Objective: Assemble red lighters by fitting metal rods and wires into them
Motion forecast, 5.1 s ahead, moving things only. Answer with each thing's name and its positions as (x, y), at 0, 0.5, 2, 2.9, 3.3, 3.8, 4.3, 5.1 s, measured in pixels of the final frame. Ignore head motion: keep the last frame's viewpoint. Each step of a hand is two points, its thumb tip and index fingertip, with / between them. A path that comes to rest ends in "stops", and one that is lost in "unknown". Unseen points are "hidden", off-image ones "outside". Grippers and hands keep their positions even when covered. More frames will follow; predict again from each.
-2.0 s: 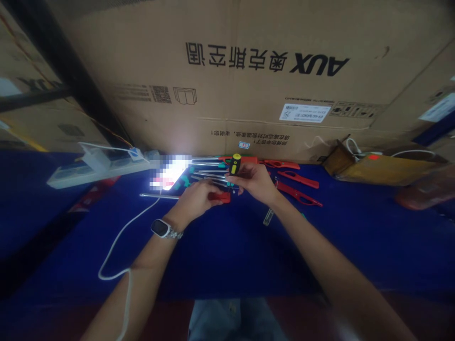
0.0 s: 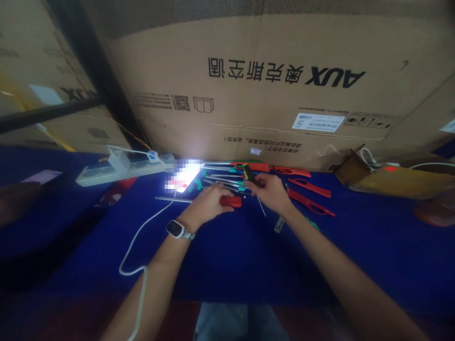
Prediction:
black and yellow screwdriver: (251, 182) (249, 196) hidden (246, 213) stops
red lighter with long metal rod: (222, 201) (213, 202) (228, 182) (236, 178) (243, 185) (244, 186) (226, 189) (237, 190)
left hand: (232, 209)/(234, 197) (214, 208)/(217, 197) (229, 181)/(226, 173) (239, 187)/(239, 183) (240, 192)/(242, 187) (241, 193)/(239, 197) (226, 196)/(225, 202) (228, 200)/(235, 204)
right hand: (243, 181)/(252, 188) (248, 200)/(250, 192) (235, 206)/(233, 184) (242, 162)/(240, 173) (251, 171)/(246, 181) (248, 174)/(246, 185) (224, 194)/(228, 191) (236, 185)/(238, 188)

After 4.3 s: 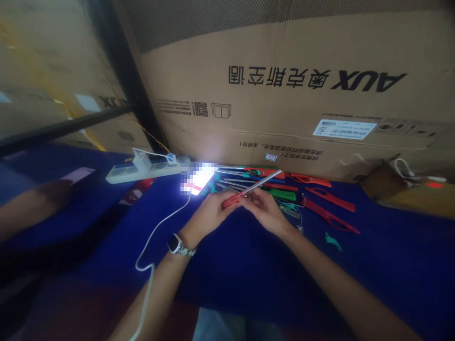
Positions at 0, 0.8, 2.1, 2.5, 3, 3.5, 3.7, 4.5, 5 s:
red lighter with long metal rod: (240, 195) (251, 197) (254, 200) (244, 198) (224, 188) (231, 191) (232, 193) (235, 195) (237, 196)
left hand: (240, 202)/(237, 208) (241, 207)/(248, 211) (248, 207)/(246, 209) (241, 205)/(244, 207) (223, 195)/(225, 193) (225, 198)/(227, 190) (226, 200)/(228, 192) (226, 201)/(227, 196) (230, 202)/(228, 196)
right hand: (238, 200)/(242, 198) (250, 193)/(252, 195) (253, 194)/(254, 200) (242, 192)/(244, 202) (225, 196)/(226, 191) (235, 189)/(232, 187) (272, 177)/(270, 184) (285, 177)/(287, 178) (287, 170)/(291, 179)

